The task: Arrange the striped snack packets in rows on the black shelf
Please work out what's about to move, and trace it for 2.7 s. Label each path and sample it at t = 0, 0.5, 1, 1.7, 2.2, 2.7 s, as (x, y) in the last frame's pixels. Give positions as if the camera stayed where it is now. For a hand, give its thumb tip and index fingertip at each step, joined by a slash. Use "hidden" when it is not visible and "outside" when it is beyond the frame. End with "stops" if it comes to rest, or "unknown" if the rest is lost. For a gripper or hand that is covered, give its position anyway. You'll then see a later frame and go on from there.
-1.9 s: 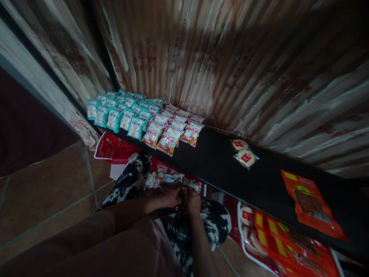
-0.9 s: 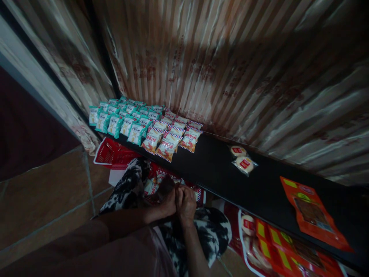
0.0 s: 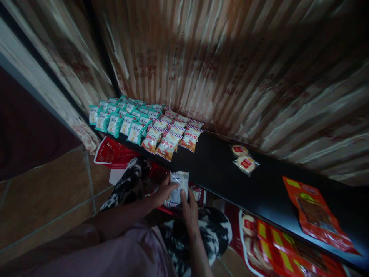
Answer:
striped snack packet: (178, 187) (182, 184) (181, 186) (177, 181) (177, 183) (181, 179)
left hand: (179, 184)/(179, 178) (181, 174)/(180, 174) (178, 174)/(180, 177) (172, 169)/(177, 177) (174, 168)/(177, 177) (177, 166)/(182, 173)
right hand: (183, 192)/(183, 186) (186, 191)/(187, 185) (186, 194)/(190, 187) (181, 192)/(181, 186) (181, 193)/(182, 186) (176, 192)/(186, 181)

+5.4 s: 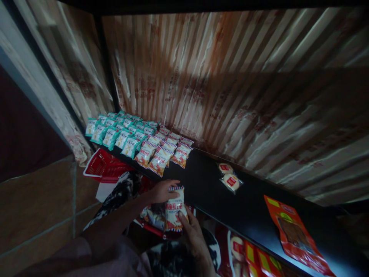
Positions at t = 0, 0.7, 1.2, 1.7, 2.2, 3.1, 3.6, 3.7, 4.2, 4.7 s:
striped snack packet: (175, 209) (184, 195) (177, 195) (178, 194) (176, 201) (178, 192) (176, 184) (176, 181) (179, 180) (180, 176)
left hand: (178, 194)/(180, 181) (181, 202)/(180, 194) (179, 185)/(176, 186) (178, 182)/(176, 182) (181, 188)/(179, 186) (176, 187)/(176, 187) (173, 180)/(173, 181) (173, 178)/(173, 180) (174, 182)/(174, 180) (173, 179)/(173, 176)
right hand: (182, 211)/(180, 202) (187, 202)/(187, 195) unknown

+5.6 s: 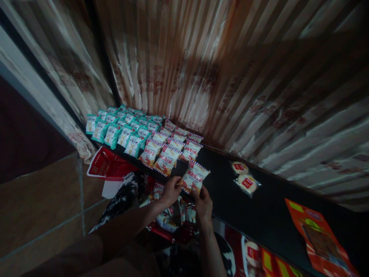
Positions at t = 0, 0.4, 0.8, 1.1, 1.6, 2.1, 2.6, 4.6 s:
striped snack packet: (194, 178) (194, 174) (193, 168) (192, 165) (189, 161) (189, 162) stops
left hand: (180, 187)/(182, 179) (178, 187)/(182, 177) (179, 184)/(183, 173) (180, 182)/(184, 171) (180, 181)/(185, 170) (180, 182)/(186, 171) (182, 180)/(189, 168) (183, 184)/(190, 174)
right hand: (194, 187)/(197, 182) (194, 182)/(197, 178) (193, 177)/(197, 173) (192, 173)/(196, 170) (190, 171)/(193, 167) (190, 171)/(195, 167) (190, 168)/(194, 164) (205, 178)/(203, 172)

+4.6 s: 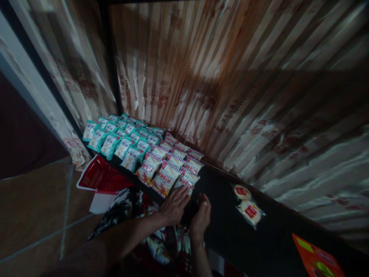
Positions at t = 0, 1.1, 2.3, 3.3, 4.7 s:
striped snack packet: hidden (153, 249) (172, 256) (183, 237) (181, 269)
left hand: (181, 209)/(190, 198) (148, 246)/(152, 240) (167, 233)/(166, 232) (168, 225)/(169, 225) (186, 248)/(184, 240)
right hand: (206, 205)/(204, 197) (158, 247)/(159, 245) (186, 256)/(179, 246) (192, 266)/(193, 246) unknown

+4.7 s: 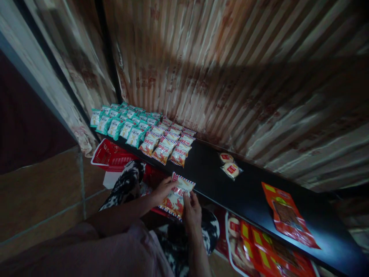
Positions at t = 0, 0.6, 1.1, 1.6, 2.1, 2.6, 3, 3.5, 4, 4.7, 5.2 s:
striped snack packet: (177, 195) (177, 197) (179, 195) (180, 190) (177, 183) (178, 177) (180, 174) (195, 172) (206, 165) (207, 163) (208, 153)
left hand: (180, 183)/(179, 182) (179, 181)/(178, 183) (179, 189)/(180, 186) (180, 184)/(180, 183) (176, 176)/(178, 178) (176, 171)/(176, 170) (175, 168)/(176, 167) (189, 167)/(189, 164) (198, 175)/(198, 165) (201, 171)/(202, 163) (204, 159)/(205, 153)

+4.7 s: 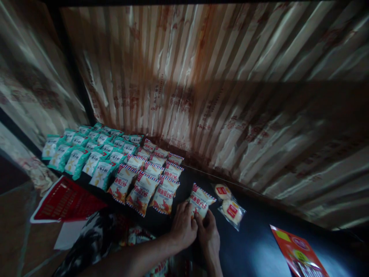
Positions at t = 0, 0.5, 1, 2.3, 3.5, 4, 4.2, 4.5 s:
striped snack packet: (200, 202) (200, 186) (194, 175) (188, 171) stops
left hand: (193, 221)/(193, 205) (195, 200)/(195, 189) (194, 188)/(192, 181) (195, 194)/(196, 188) (147, 276)/outside outside/(133, 269) (123, 268)/(130, 245) (123, 276)/(131, 253)
right hand: (199, 213)/(206, 210) (200, 193)/(206, 191) (196, 180)/(202, 178) (198, 184)/(199, 180) (157, 270)/(153, 259) outside/(137, 271) (145, 273)/(142, 265) outside/(139, 270)

